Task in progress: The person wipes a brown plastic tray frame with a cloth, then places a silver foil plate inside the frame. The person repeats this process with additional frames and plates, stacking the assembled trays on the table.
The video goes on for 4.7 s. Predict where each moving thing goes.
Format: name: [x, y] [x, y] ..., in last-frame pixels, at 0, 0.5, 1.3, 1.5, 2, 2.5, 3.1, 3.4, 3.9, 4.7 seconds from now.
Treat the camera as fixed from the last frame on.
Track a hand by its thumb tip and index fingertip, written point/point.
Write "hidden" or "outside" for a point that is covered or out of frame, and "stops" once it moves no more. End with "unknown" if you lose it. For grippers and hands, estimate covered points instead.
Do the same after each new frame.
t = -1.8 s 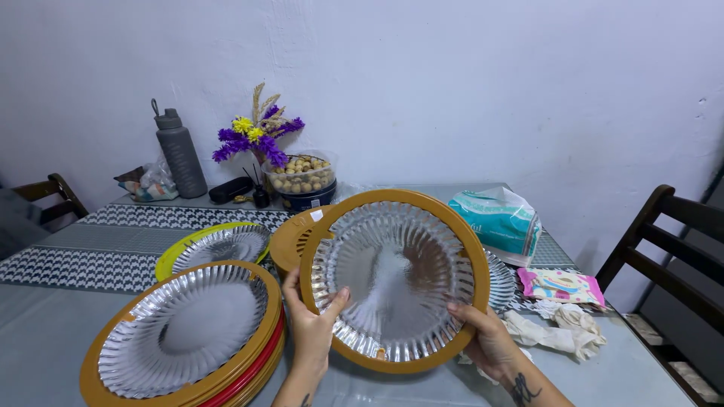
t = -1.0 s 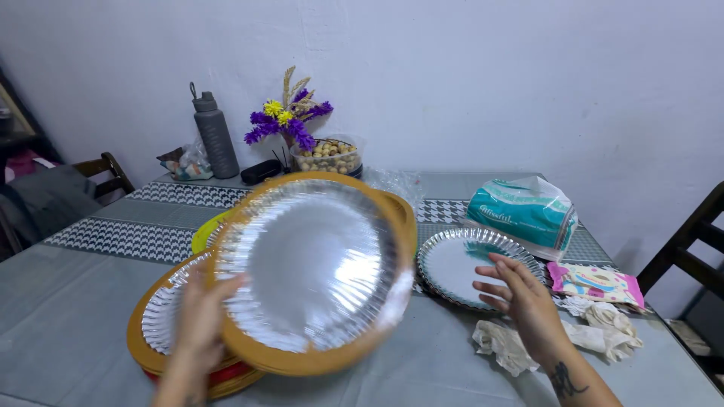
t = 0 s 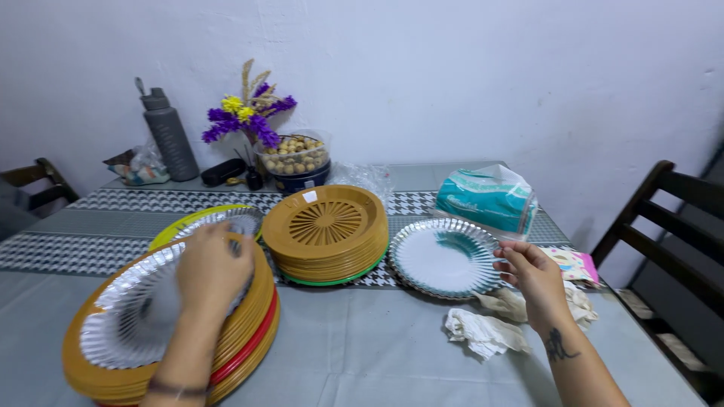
brown slotted plastic tray frame: [325, 223] [338, 217] [449, 254] [476, 293] [479, 304] [464, 295] [471, 294] [475, 305] [491, 304] [492, 310]
white wiping cloth: [505, 303] [509, 280] hidden [464, 115] [370, 104] hidden hidden hidden [390, 230] [403, 127]
left hand: [246, 239]/[226, 228] [285, 239]/[268, 238] [381, 251]/[371, 230] [413, 288]/[405, 254] [427, 303]/[422, 268] [410, 293]/[407, 261] [404, 299]/[418, 289] [417, 296]/[428, 273] [428, 314]/[425, 270] [434, 320]/[442, 283]
right hand: [507, 250]/[500, 247] [519, 297]/[519, 291] [516, 244]/[527, 233] [492, 257]/[500, 223] [472, 244]/[471, 212] [484, 238]/[481, 209] [482, 224]/[471, 203] [484, 235]/[481, 212] [413, 294]/[400, 268] [474, 242]/[482, 231]

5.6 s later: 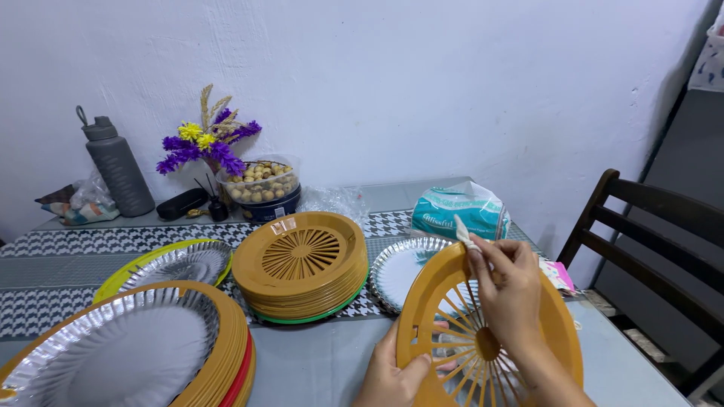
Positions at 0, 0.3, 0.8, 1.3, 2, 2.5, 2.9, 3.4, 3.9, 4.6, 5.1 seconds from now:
brown slotted plastic tray frame: [488, 343] [478, 333] [455, 297] [471, 340] [477, 339] [455, 315] [473, 364] [474, 341] [468, 332] [461, 345] [468, 335]
white wiping cloth: [465, 234] [385, 311] [514, 236] [463, 235] [419, 275] [499, 243] [452, 257] [460, 250] [453, 249] [461, 252] [443, 243]
left hand: [424, 356]/[429, 312] [413, 342]/[407, 304] [404, 332]/[392, 289] [409, 347]/[414, 300] [410, 337]/[410, 298] [400, 334]/[396, 287] [409, 344]/[406, 308] [414, 343]/[410, 301] [408, 340]/[406, 300] [410, 352]/[411, 297] [409, 355]/[413, 299]
right hand: [470, 254]/[470, 237] [392, 336]/[382, 312] [515, 240]/[513, 232] [467, 260]/[465, 228] [394, 339]/[388, 286] [492, 252]/[505, 226] [456, 270]/[451, 239] [423, 291]/[431, 242] [414, 294]/[421, 242] [457, 268]/[462, 236] [433, 280]/[436, 233]

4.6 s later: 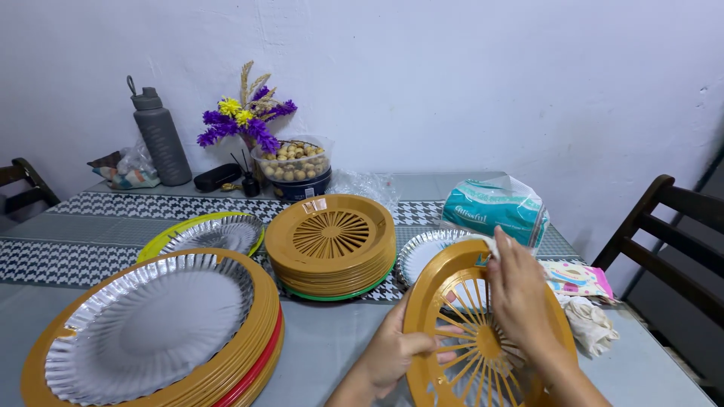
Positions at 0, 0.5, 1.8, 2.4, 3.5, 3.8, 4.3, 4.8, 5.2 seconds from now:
brown slotted plastic tray frame: [486, 339] [494, 330] [449, 282] [469, 301] [384, 241] [417, 216] [374, 208] [393, 213] [388, 219]
white wiping cloth: [493, 245] [476, 234] [399, 290] [452, 247] [436, 276] [463, 261] [424, 266] [441, 256] [418, 275]
left hand: [433, 340]/[436, 286] [431, 343]/[439, 288] [349, 277]/[381, 271] [387, 283]/[410, 274] [291, 262]/[318, 241] [394, 288]/[385, 257] [341, 274]/[367, 247] [359, 279]/[381, 253] [349, 279]/[373, 256]
right hand: [487, 261]/[495, 229] [463, 270]/[469, 224] [382, 373]/[379, 306] [432, 295]/[438, 246] [437, 303]/[424, 285] [468, 284]/[458, 256] [441, 311]/[412, 278] [450, 306]/[423, 261] [428, 322]/[403, 290]

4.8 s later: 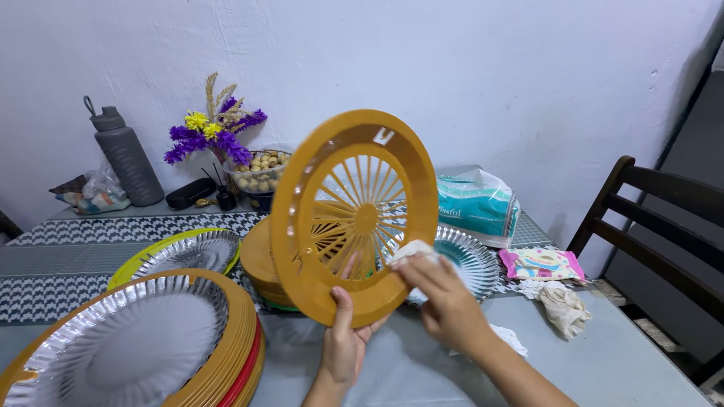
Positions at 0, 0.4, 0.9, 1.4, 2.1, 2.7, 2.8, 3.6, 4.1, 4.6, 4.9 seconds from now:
brown slotted plastic tray frame: [364, 218] [360, 224] [360, 224] [389, 226] [378, 229] [358, 225] [364, 230] [386, 241] [380, 230] [375, 232] [371, 236]
white wiping cloth: [415, 256] [395, 277] [407, 265] [457, 245] [443, 240] [400, 270] [428, 248] [458, 239] [381, 299] [383, 297] [412, 291]
left hand: [334, 288]/[356, 259] [325, 289]/[349, 262] [325, 285]/[346, 259] [381, 302]/[379, 275] [338, 288]/[366, 268] [333, 290]/[357, 266] [336, 290]/[360, 268] [352, 283]/[371, 269] [327, 285]/[363, 262] [328, 286]/[367, 264] [319, 290]/[351, 264]
right hand: [429, 305]/[397, 262] [409, 323]/[380, 294] [419, 314]/[400, 273] [446, 275]/[440, 246] [442, 302]/[421, 250] [426, 320]/[391, 276] [433, 303]/[407, 259] [446, 277]/[437, 245] [395, 348]/[364, 309] [388, 348]/[360, 305] [406, 338]/[372, 298]

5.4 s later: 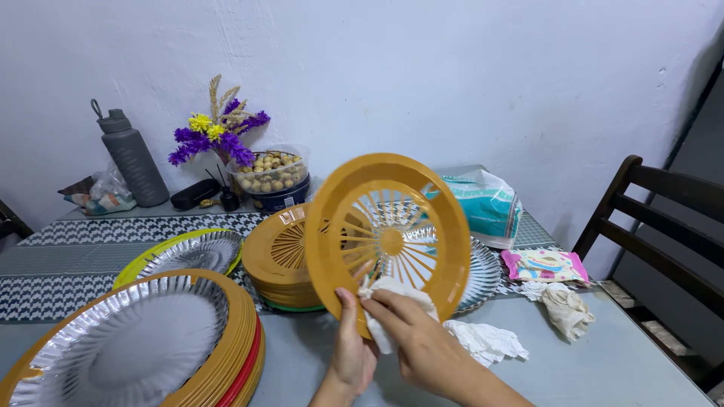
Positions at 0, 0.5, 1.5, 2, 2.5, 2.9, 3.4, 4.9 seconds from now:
brown slotted plastic tray frame: [390, 242] [391, 239] [412, 255] [454, 294] [409, 253] [403, 263] [371, 247] [411, 299]
white wiping cloth: [396, 301] [387, 302] [452, 264] [469, 241] [452, 248] [429, 264] [462, 251] [396, 219]
left hand: [338, 288]/[371, 265] [334, 288]/[367, 267] [367, 302]/[378, 281] [399, 312]/[429, 321] [342, 286]/[366, 273] [339, 283]/[360, 274] [276, 279]/[328, 262] [323, 288]/[349, 269]
right hand: [408, 345]/[373, 299] [401, 362]/[361, 314] [415, 298]/[426, 250] [445, 269]/[446, 229] [439, 282]/[430, 248] [418, 306]/[404, 268] [446, 295]/[428, 275] [369, 249]/[365, 221]

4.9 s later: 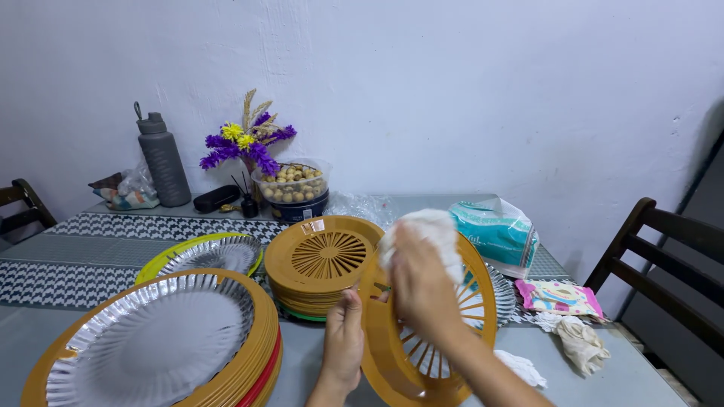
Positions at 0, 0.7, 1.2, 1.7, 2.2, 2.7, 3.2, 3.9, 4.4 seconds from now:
brown slotted plastic tray frame: [432, 314] [426, 302] [402, 258] [406, 263] [409, 264] [394, 256] [373, 237] [413, 241] [415, 240]
white wiping cloth: [427, 235] [422, 247] [375, 300] [387, 298] [396, 303] [441, 301] [418, 331] [469, 285] [462, 288]
left hand: [350, 294]/[373, 281] [340, 286]/[367, 282] [302, 282]/[333, 265] [314, 281]/[338, 269] [318, 287]/[339, 270] [309, 285]/[343, 268] [353, 297]/[373, 276] [396, 311]/[407, 294] [399, 315]/[410, 299]
right hand: [398, 261]/[397, 235] [395, 286]/[393, 246] [372, 370]/[346, 340] [371, 365]/[344, 329] [381, 369]/[352, 331] [455, 310]/[439, 283] [420, 358]/[408, 329] [463, 305]/[469, 273] [457, 307]/[461, 279]

